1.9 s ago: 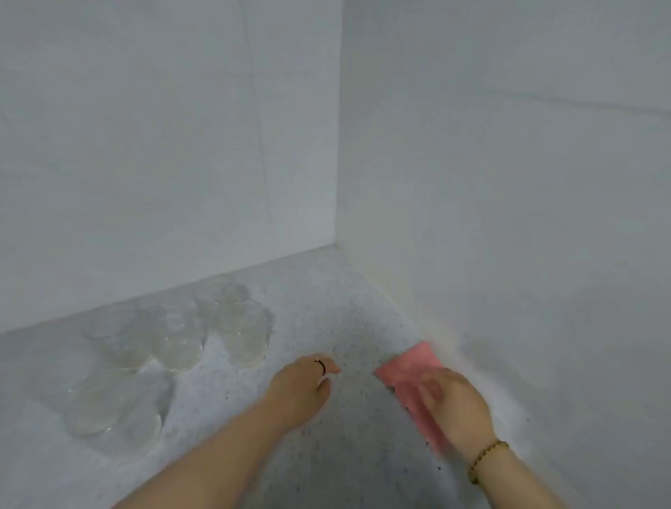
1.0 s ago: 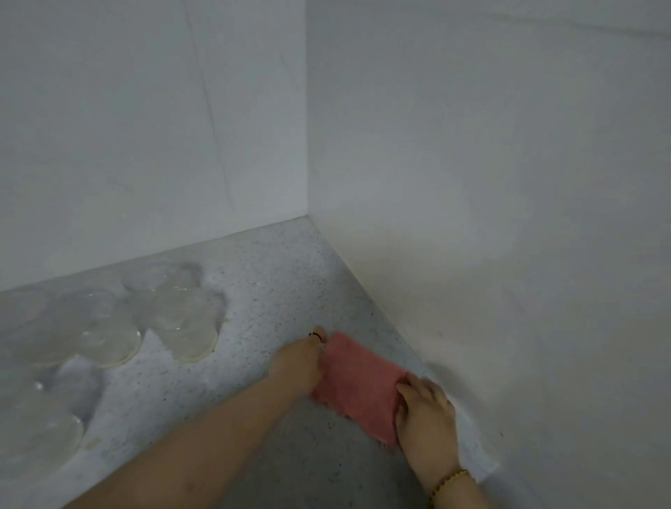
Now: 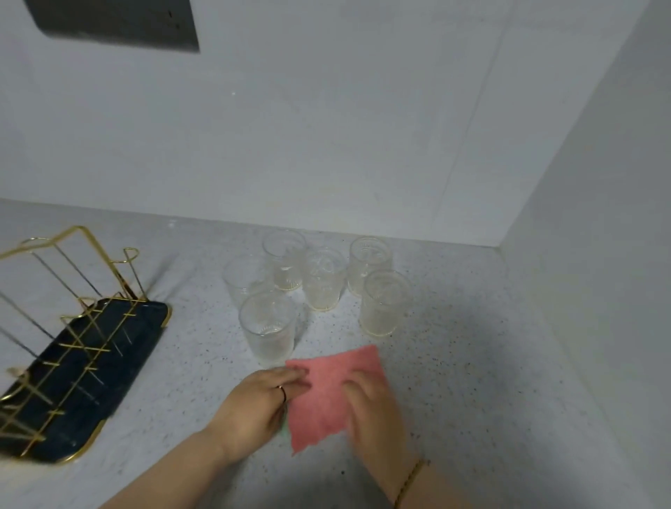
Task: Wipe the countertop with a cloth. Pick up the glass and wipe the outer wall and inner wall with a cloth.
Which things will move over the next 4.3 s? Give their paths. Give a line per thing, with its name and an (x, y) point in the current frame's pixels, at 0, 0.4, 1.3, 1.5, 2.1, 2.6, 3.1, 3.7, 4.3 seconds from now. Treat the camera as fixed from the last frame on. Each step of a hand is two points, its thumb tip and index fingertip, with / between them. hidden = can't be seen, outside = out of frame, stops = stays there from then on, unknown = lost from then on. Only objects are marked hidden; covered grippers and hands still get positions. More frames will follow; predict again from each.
pink cloth: (331, 395) (347, 389) (365, 384) (366, 382) (363, 371) (357, 380) (337, 388) (331, 379) (371, 383)
clear patterned glass: (268, 329) (268, 329) (268, 329) (268, 329) (268, 329) (268, 329) (268, 329) (270, 324) (289, 342)
left hand: (280, 430)/(309, 404) (258, 469)/(301, 437) (350, 333)/(368, 320) (350, 345)/(366, 325) (314, 423)/(342, 405) (340, 369)/(360, 359) (316, 390)/(326, 370) (287, 354)/(235, 314) (301, 355)/(272, 326)
right hand: (343, 420)/(333, 395) (324, 448)/(321, 444) (386, 371)/(386, 365) (392, 387)/(399, 362) (359, 406)/(346, 410) (345, 409)/(350, 393) (332, 393)/(339, 365) (327, 403)/(331, 403) (386, 358)/(368, 369)

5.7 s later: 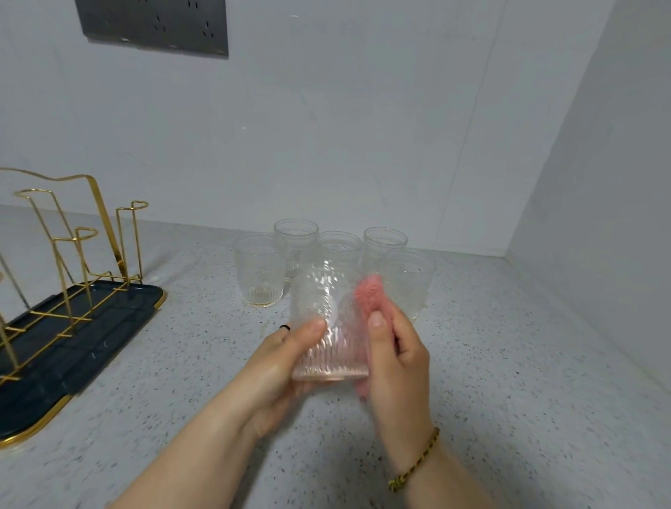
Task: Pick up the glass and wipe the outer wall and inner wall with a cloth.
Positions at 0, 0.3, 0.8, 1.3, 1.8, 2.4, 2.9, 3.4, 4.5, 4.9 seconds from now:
pink cloth: (371, 315) (347, 317) (366, 338) (356, 311) (339, 315) (352, 306) (349, 306) (381, 296) (360, 305) (398, 281)
clear patterned glass: (330, 322) (326, 327) (332, 320) (325, 312) (311, 306) (332, 315) (329, 313) (345, 309) (323, 299) (350, 313)
left hand: (336, 346)/(356, 338) (352, 334)/(349, 339) (341, 326)/(327, 318) (352, 343)/(324, 309) (337, 328)/(329, 314) (347, 336)/(353, 328) (339, 328)/(348, 324) (326, 319)/(343, 311) (330, 310)/(335, 312) (342, 339)/(365, 333)
right hand: (362, 311)/(354, 286) (342, 333)/(333, 294) (362, 319)/(354, 297) (350, 331)/(350, 295) (334, 333)/(323, 292) (345, 323)/(331, 284) (344, 328)/(328, 287) (366, 318)/(381, 273) (351, 314)/(350, 278) (387, 306)/(397, 257)

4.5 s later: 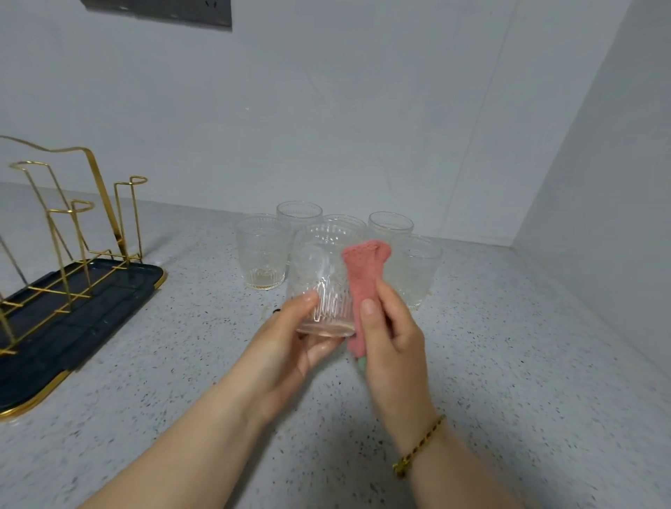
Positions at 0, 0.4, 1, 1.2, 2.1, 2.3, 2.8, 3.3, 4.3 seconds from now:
pink cloth: (365, 285) (406, 260) (370, 286) (342, 282) (404, 277) (358, 301) (346, 290) (356, 295) (391, 286)
clear patterned glass: (326, 280) (354, 294) (335, 269) (319, 273) (352, 284) (318, 265) (318, 271) (321, 270) (340, 279)
left hand: (333, 291)/(338, 294) (345, 320)/(369, 315) (321, 287)/(326, 287) (331, 295)/(338, 300) (341, 313)/(360, 307) (305, 286)/(326, 283) (330, 292)/(333, 293) (311, 281)/(336, 289) (325, 298)/(353, 291)
right hand: (355, 295)/(355, 258) (394, 287)/(405, 236) (354, 303)/(361, 265) (335, 317)/(340, 274) (386, 281)/(378, 251) (349, 302)/(329, 289) (332, 309)/(342, 271) (342, 308)/(335, 274) (375, 291)/(368, 255)

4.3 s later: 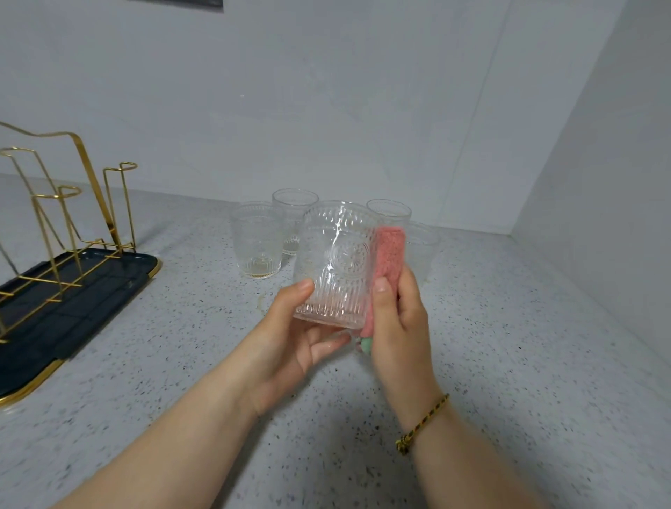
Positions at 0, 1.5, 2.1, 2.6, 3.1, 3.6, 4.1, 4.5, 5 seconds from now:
pink cloth: (387, 271) (379, 275) (349, 272) (351, 284) (370, 281) (357, 277) (374, 280) (388, 252) (395, 283)
clear patterned glass: (335, 264) (331, 270) (321, 272) (312, 260) (326, 267) (320, 266) (329, 266) (343, 283) (345, 274)
left hand: (319, 283)/(349, 277) (319, 273)/(346, 276) (343, 288)/(347, 292) (311, 276)/(329, 267) (311, 263)/(341, 273) (313, 274)/(332, 286) (327, 283)/(343, 285) (345, 308)/(359, 305) (315, 284)/(336, 282)
right hand: (371, 275)/(364, 240) (362, 276)/(353, 247) (340, 295)/(350, 248) (336, 292)/(333, 251) (355, 280)/(341, 252) (345, 293)/(355, 249) (358, 280)/(342, 257) (369, 278)/(382, 223) (393, 267)/(395, 255)

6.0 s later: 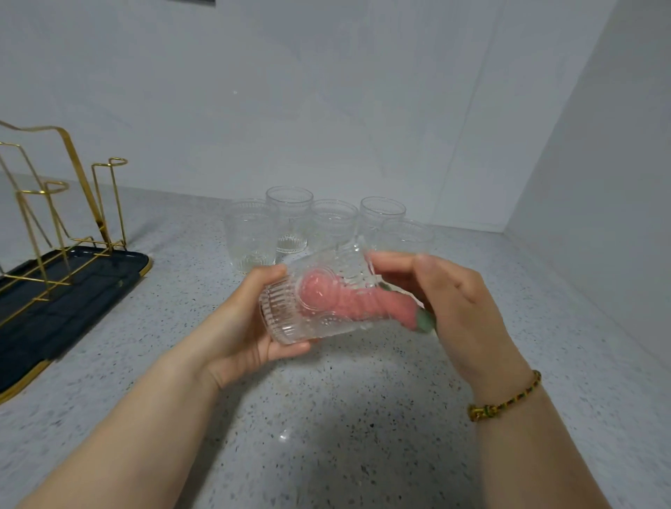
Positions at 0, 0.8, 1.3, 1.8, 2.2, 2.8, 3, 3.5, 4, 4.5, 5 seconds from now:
pink cloth: (365, 302) (356, 319) (340, 312) (332, 308) (315, 329) (319, 319) (332, 308) (327, 307) (370, 282) (383, 290) (326, 336)
clear patterned glass: (319, 294) (353, 314) (340, 310) (333, 306) (324, 320) (326, 312) (332, 309) (325, 311) (288, 266) (319, 272) (282, 257)
left hand: (292, 273)/(326, 286) (325, 329)/(324, 265) (318, 333)/(325, 278) (314, 287)/(325, 315) (315, 288)/(318, 317) (298, 280)/(317, 306) (303, 320)/(318, 293) (316, 329)/(318, 304) (265, 253)/(282, 256) (320, 308)/(330, 300) (323, 300)/(321, 270)
right hand: (388, 254)/(358, 262) (346, 304)/(329, 289) (337, 313)/(313, 293) (318, 327)/(310, 307) (301, 369)/(289, 322) (305, 354)/(290, 312) (319, 326)/(320, 304) (309, 335)/(301, 303) (363, 270)/(371, 255) (376, 269)/(380, 250) (328, 299)/(306, 287)

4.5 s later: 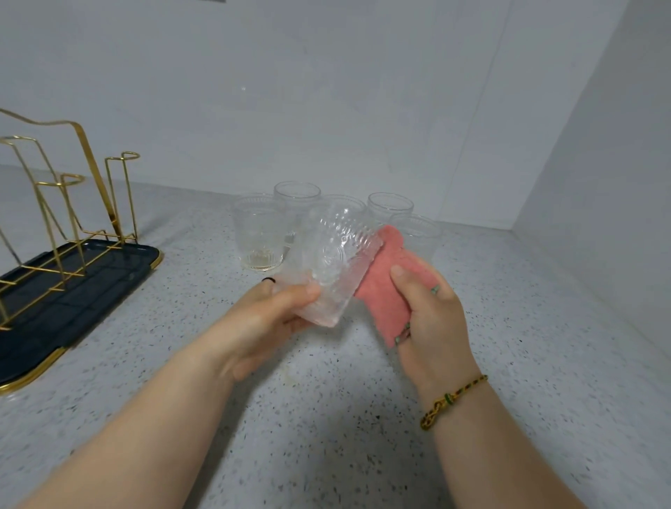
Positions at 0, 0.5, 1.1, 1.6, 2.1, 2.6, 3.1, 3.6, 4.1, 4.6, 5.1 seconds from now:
pink cloth: (390, 283) (333, 329) (343, 324) (352, 316) (359, 308) (376, 301) (371, 262) (377, 296) (409, 291) (400, 296) (400, 296)
clear patterned glass: (327, 264) (291, 249) (291, 249) (293, 252) (293, 249) (305, 258) (327, 276) (339, 288) (371, 292) (362, 301) (361, 301)
left hand: (328, 299)/(338, 292) (331, 291)/(328, 264) (335, 290)/(306, 255) (342, 293)/(311, 255) (343, 289)/(309, 256) (346, 299)/(314, 260) (344, 325)/(315, 255) (349, 340)/(332, 270) (328, 276)/(373, 305) (332, 275)/(366, 293) (336, 273)/(366, 291)
right hand: (384, 263)/(387, 244) (336, 292)/(314, 280) (343, 288)/(315, 277) (352, 281)/(324, 271) (358, 281)/(338, 272) (383, 278)/(364, 272) (398, 250)/(367, 217) (346, 282)/(361, 290) (403, 249)/(410, 288) (397, 251)/(398, 290) (396, 252)/(394, 290)

